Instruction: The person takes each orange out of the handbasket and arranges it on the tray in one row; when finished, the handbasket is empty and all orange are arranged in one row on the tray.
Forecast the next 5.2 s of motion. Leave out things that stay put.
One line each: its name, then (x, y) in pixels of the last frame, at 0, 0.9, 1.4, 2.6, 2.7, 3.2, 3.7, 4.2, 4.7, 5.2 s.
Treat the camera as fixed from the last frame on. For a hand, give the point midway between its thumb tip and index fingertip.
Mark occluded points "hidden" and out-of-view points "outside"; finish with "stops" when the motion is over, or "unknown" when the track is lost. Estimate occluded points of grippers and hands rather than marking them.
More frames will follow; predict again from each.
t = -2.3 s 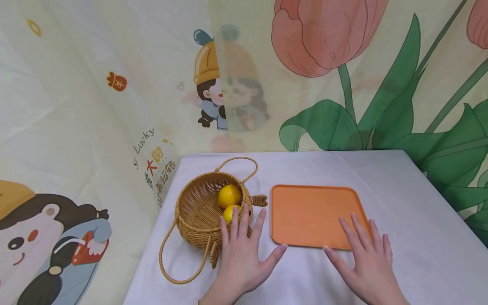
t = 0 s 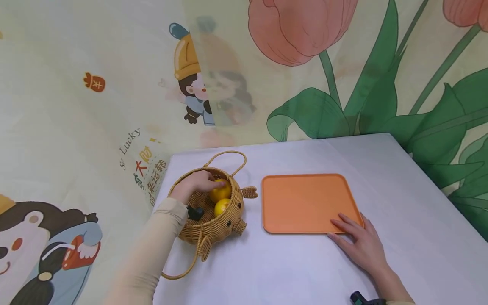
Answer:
orange: (220, 190) (222, 193) (223, 195) (221, 195) (220, 193) (217, 185) (221, 180) (253, 182) (298, 194) (314, 198)
left hand: (218, 186) (225, 189) (226, 190) (224, 187) (224, 185) (220, 179) (223, 172) (257, 175) (302, 189) (318, 192)

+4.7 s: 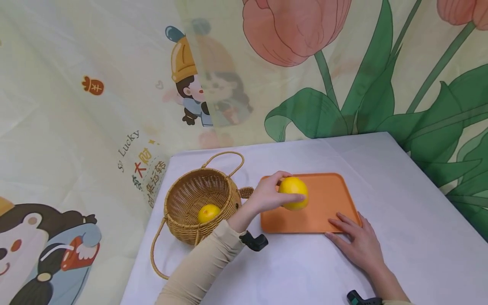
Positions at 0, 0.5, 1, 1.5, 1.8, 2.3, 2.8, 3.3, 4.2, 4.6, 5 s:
orange: (293, 193) (309, 197) (312, 191) (314, 181) (315, 177) stops
left hand: (298, 188) (314, 191) (313, 183) (314, 175) (316, 171) (314, 170) (312, 171) (308, 168) (273, 151) (229, 160) (211, 180)

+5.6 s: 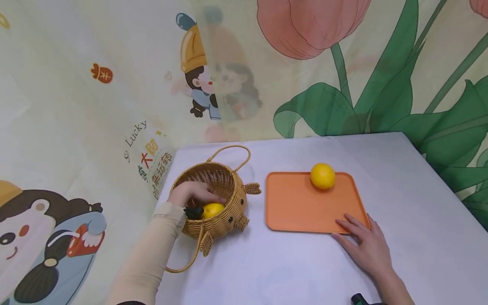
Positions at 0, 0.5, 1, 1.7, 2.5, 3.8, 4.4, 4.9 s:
orange: (213, 212) (205, 216) (210, 211) (214, 189) (219, 190) (215, 177) (225, 174) (231, 174)
left hand: (216, 204) (211, 215) (217, 199) (217, 179) (222, 187) (217, 170) (225, 165) (231, 167)

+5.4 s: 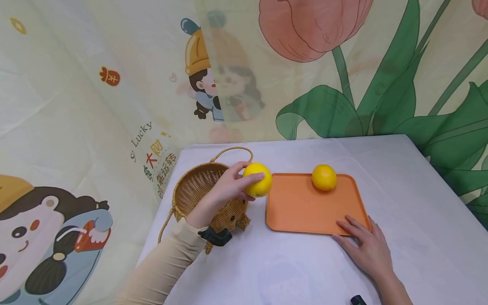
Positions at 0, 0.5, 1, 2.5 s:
orange: (257, 180) (281, 187) (295, 193) (294, 185)
left hand: (259, 172) (281, 180) (295, 187) (293, 178)

